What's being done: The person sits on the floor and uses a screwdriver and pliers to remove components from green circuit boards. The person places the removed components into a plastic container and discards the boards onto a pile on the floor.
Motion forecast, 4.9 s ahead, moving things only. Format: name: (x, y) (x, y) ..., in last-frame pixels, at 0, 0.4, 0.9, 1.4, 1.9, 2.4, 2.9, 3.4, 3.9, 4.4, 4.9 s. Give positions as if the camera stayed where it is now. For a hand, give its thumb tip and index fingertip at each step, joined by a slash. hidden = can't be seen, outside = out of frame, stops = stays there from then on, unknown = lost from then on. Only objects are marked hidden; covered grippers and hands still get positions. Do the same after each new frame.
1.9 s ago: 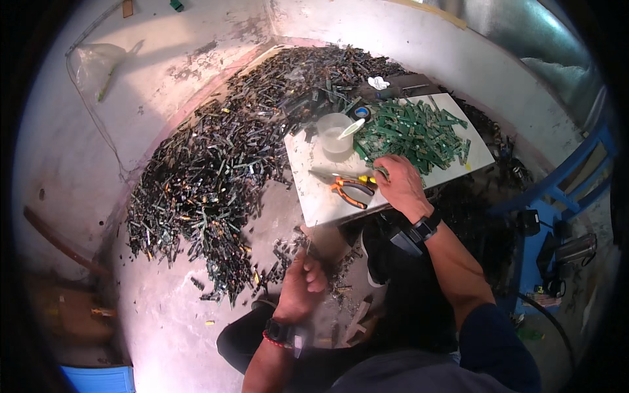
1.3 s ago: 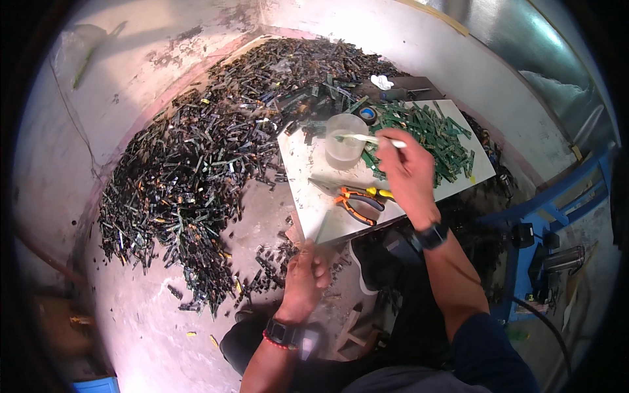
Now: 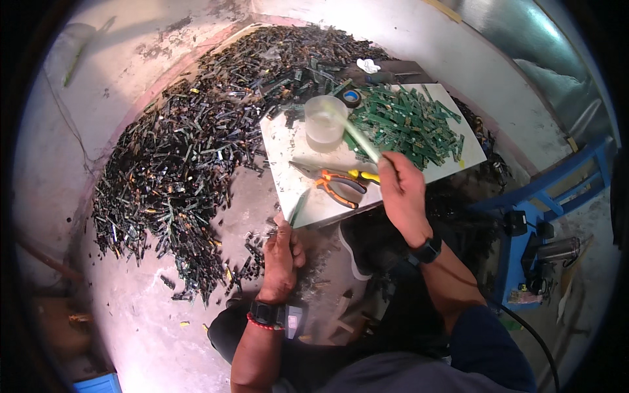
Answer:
pale green toothbrush: (362, 140) (350, 146) (337, 209) (338, 208) (340, 205) (324, 227) (342, 203) (339, 203) (332, 223) (340, 211) (340, 190)
left hand: (283, 221)/(292, 240) (284, 222)/(294, 241) (282, 224)/(296, 240) (279, 229)/(293, 244) (277, 229)/(289, 243) (277, 229)/(289, 243) (278, 230)/(287, 241) (280, 227)/(290, 240) (285, 230)/(291, 244) stops
right hand: (384, 160)/(382, 155) (380, 182)/(375, 180) (360, 225)/(360, 221) (361, 227)/(360, 225) (363, 226)/(361, 223) (355, 235)/(356, 236) (362, 224)/(361, 220) (361, 226)/(358, 222) (361, 229)/(359, 225) (368, 221)/(366, 218) (365, 210)/(368, 208)

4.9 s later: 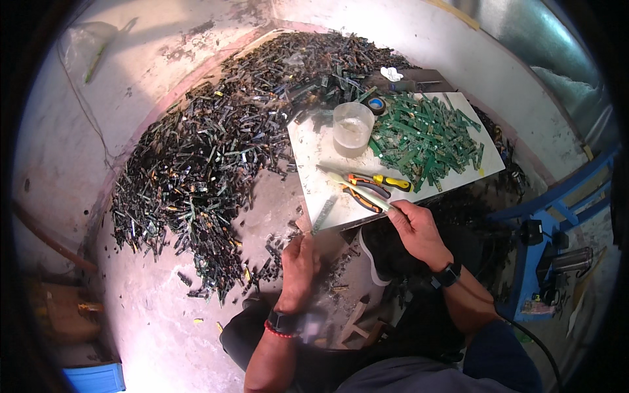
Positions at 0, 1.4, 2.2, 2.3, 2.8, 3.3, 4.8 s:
pale green toothbrush: (364, 194) (330, 184) (326, 186) (322, 183) (353, 221) (353, 217) (365, 207)
left hand: (310, 236)/(315, 251) (320, 226)/(341, 241) (322, 231)/(330, 253) (317, 230)/(325, 251) (323, 233)/(327, 254) (308, 228)/(320, 244) (305, 226)/(311, 230)
right hand: (388, 214)/(390, 212) (328, 216)/(327, 216) (328, 219)/(325, 216) (333, 218)/(331, 214) (381, 226)/(382, 223) (379, 227)/(382, 229) (386, 223)/(386, 223)

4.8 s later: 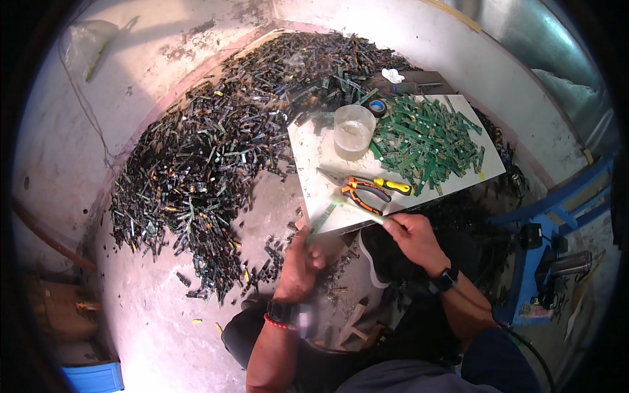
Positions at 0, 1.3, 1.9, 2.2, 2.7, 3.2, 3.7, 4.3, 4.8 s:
pale green toothbrush: (365, 211) (359, 221) (363, 201) (356, 220) (388, 157) (373, 126) stops
green circuit board strip: (322, 219) (317, 214) (325, 217) (323, 219) (325, 221) (320, 228) (373, 185) hidden hidden
left hand: (305, 229)/(310, 233) (315, 236)/(319, 250) (321, 237)/(325, 252) (318, 239)/(323, 254) (315, 242)/(320, 257) (309, 252)/(314, 267) (322, 257)/(325, 276) (332, 269)/(326, 281) (353, 296)/(343, 298)
right hand: (386, 228)/(386, 228) (384, 230)/(385, 230) (380, 221)/(384, 224) (381, 224)/(385, 227) (418, 188)/(415, 176) (388, 153)/(388, 151) (393, 166)/(387, 173) (338, 221)/(338, 220) (306, 267)/(309, 266)

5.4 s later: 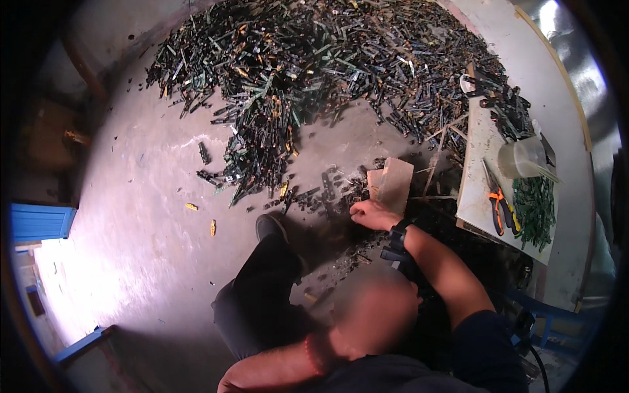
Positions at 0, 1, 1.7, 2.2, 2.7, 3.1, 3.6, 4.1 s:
dark circuit board strip with components: hidden hidden (337, 213) (422, 243) (405, 295) (418, 310) (422, 312) (425, 307)
left hand: (412, 300)/(402, 299) (398, 314)/(397, 307) (397, 319)/(390, 312) (398, 268)/(385, 275) (384, 274)/(386, 283) (410, 328)/(408, 317) (413, 298)/(418, 317) (416, 296)/(420, 313)
right hand: (351, 218)/(350, 212) (329, 230)/(325, 224) (344, 227)/(345, 216) (434, 257)/(435, 248) (428, 303)/(423, 291) (440, 291)/(429, 292) (442, 295)/(430, 298) (449, 293)/(433, 294)

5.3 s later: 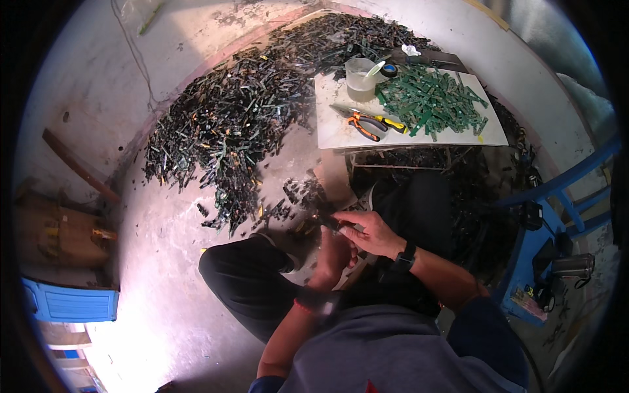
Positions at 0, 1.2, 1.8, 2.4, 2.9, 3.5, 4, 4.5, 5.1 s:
dark circuit board strip with components: (329, 222) (340, 227) (335, 226) (325, 230) (319, 227) (308, 229) (315, 227) stops
orange-handled needle-nose pliers: (356, 119) (356, 119) (356, 119) (356, 119) (356, 121) (354, 176) (342, 266) (333, 269) (338, 261)
left hand: (323, 225)/(354, 241) (331, 231)/(343, 253) (325, 231)/(339, 251) (315, 232)/(330, 249) (311, 232)/(325, 248) (300, 235)/(315, 249) (306, 234)/(321, 248) (311, 236)/(324, 242) (309, 233)/(326, 256)
right hand: (345, 229)/(335, 215) (364, 191)/(364, 186) (373, 137)/(378, 123) (381, 120)/(385, 111) (368, 136)/(378, 119) (381, 180)/(361, 195) (352, 286)/(338, 281) (344, 285)/(329, 282) (348, 271)/(337, 280)

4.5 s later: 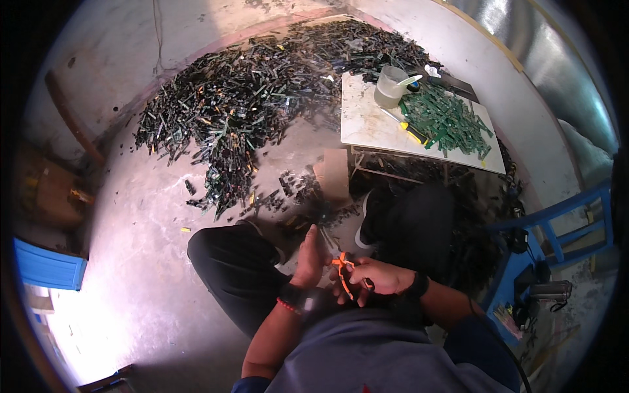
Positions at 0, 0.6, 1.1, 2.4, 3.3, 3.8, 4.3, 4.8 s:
dark circuit board strip with components: (320, 220) (322, 221) (325, 220) (319, 214) (307, 223) hidden hidden hidden
orange-handled needle-nose pliers: (343, 262) (348, 255) (350, 254) (339, 258) (342, 254) (347, 251) (338, 275) (343, 260)
left hand: (313, 228)/(325, 236) (314, 225)/(327, 251) (318, 227)/(326, 253) (303, 221)/(311, 244) (302, 230)/(312, 250) (300, 231)/(309, 251) (303, 240)/(315, 243) (304, 232)/(316, 246)
right hand: (350, 280)/(332, 276) (354, 267)/(340, 275) (356, 264)/(342, 275) (340, 270)/(333, 274) (338, 266)/(339, 270) (347, 261)/(355, 257) (329, 274)/(329, 285) (334, 271)/(334, 275)

